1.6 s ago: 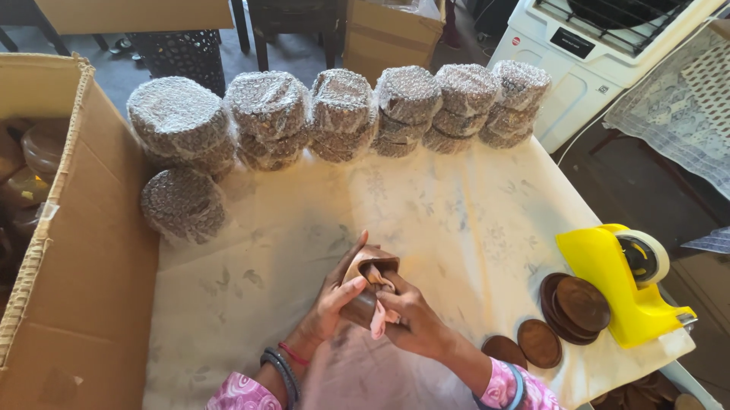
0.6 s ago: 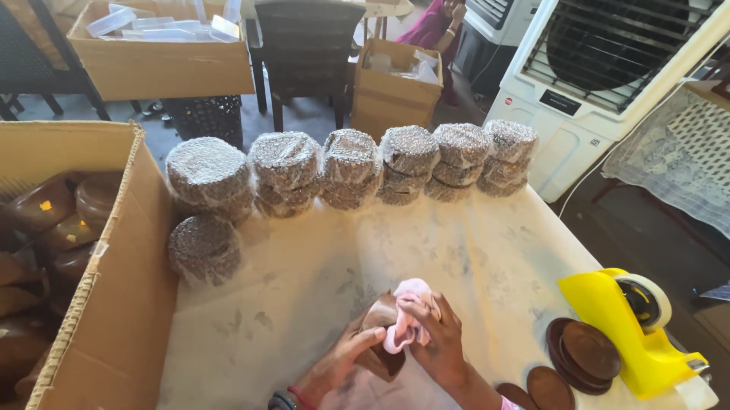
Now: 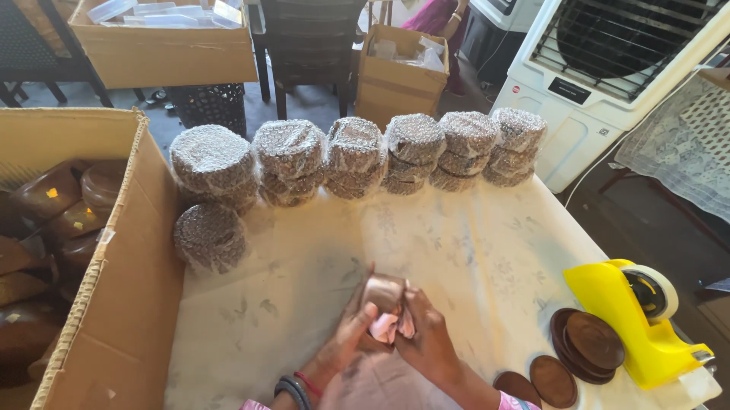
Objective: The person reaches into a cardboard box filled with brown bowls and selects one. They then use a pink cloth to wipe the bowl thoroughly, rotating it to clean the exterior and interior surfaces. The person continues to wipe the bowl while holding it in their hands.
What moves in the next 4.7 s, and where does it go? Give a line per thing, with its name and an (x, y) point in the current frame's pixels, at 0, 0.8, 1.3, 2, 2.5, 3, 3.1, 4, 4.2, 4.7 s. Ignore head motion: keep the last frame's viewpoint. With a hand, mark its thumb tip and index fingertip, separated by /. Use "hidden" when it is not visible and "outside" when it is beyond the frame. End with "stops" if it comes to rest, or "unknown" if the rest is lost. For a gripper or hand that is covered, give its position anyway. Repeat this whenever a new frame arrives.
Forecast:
brown wooden bowl: (382, 305) (380, 302) (370, 311) (393, 335) (388, 310) (374, 307) (371, 307) (388, 308) stops
pink cloth: (389, 326) (385, 334) (416, 288) (415, 302) (408, 327) (431, 293) (409, 305) (422, 296) (415, 302) (429, 287)
left hand: (369, 303)/(371, 266) (373, 303)/(372, 265) (354, 287)/(381, 279) (389, 319)/(400, 290) (386, 311)/(386, 273) (361, 300)/(362, 263) (364, 302)/(374, 273) (381, 308)/(382, 273) (368, 297)/(387, 280) (362, 293)/(389, 286)
right hand: (399, 325)/(397, 291) (381, 333)/(378, 318) (405, 302)/(412, 282) (408, 316)/(405, 300) (397, 322)/(399, 302) (414, 298)/(425, 289) (403, 308)/(411, 293) (407, 292)/(411, 271) (405, 303)/(415, 275) (419, 293)/(437, 269)

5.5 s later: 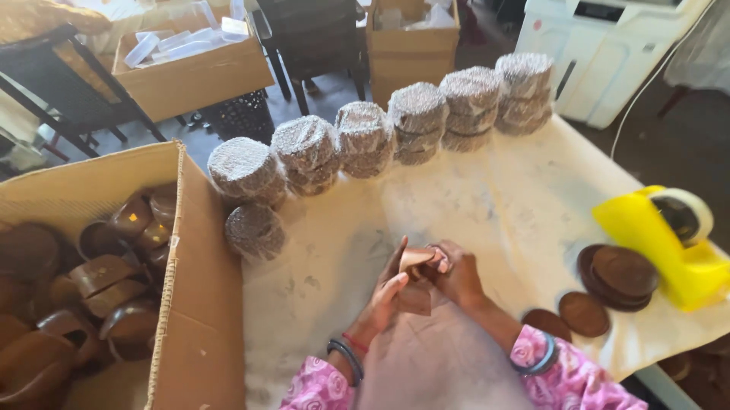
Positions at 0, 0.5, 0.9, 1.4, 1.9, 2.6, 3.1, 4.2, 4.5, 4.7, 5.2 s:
brown wooden bowl: (415, 279) (402, 271) (412, 267) (413, 273) (414, 282) (414, 280) (424, 282) (427, 279) (406, 268) (404, 269) (418, 279)
pink cloth: (437, 261) (432, 260) (425, 275) (445, 265) (443, 259) (443, 261) (450, 259) (458, 262) (492, 255) (484, 231) (439, 254)
left hand: (404, 276)/(406, 240) (387, 265)/(404, 246) (398, 263)/(406, 235) (396, 266)/(411, 248) (413, 285)/(409, 245) (422, 291)/(407, 240) (426, 315)/(413, 243) (434, 311)/(417, 242) (417, 283)/(392, 233) (401, 273)/(391, 235) (417, 279)/(414, 239)
right hand: (420, 266)/(429, 248) (423, 268)/(433, 242) (411, 284)/(411, 267) (435, 275)/(438, 268) (448, 253)/(443, 244) (446, 254)/(438, 250) (445, 259)/(443, 248) (455, 249)/(448, 243) (491, 261)/(509, 238) (483, 236)/(507, 212) (436, 267)/(428, 242)

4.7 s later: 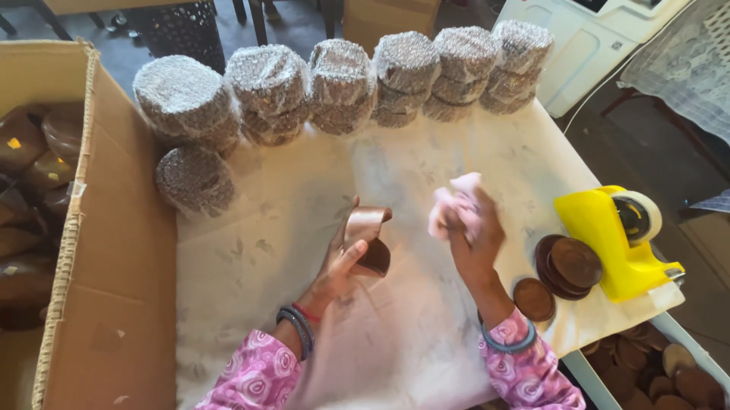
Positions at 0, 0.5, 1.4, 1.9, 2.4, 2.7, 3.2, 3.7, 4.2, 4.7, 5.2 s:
brown wooden bowl: (367, 240) (381, 252) (385, 253) (383, 250) (384, 245) (383, 263) (399, 254) (384, 249) (375, 253) (384, 253) (381, 247)
pink cloth: (455, 207) (405, 228) (411, 236) (411, 226) (434, 223) (405, 245) (423, 227) (421, 226) (405, 236) (408, 229) (412, 243)
left hand: (365, 244)/(356, 203) (382, 252)/(380, 209) (388, 267)/(377, 209) (386, 261)/(382, 213) (395, 266)/(380, 209) (401, 288)/(395, 219) (403, 293)/(397, 223) (383, 258)/(377, 209) (372, 247)/(376, 214) (380, 255)/(378, 212) (380, 249)/(371, 210)
right hand: (454, 213)/(480, 191) (400, 241)/(396, 214) (398, 243)/(396, 215) (401, 238)/(401, 216) (434, 221)/(442, 208) (396, 247)/(398, 233) (423, 224)/(415, 215) (420, 221)/(414, 209) (388, 245)/(395, 223) (403, 244)/(400, 220) (397, 252)/(401, 238)

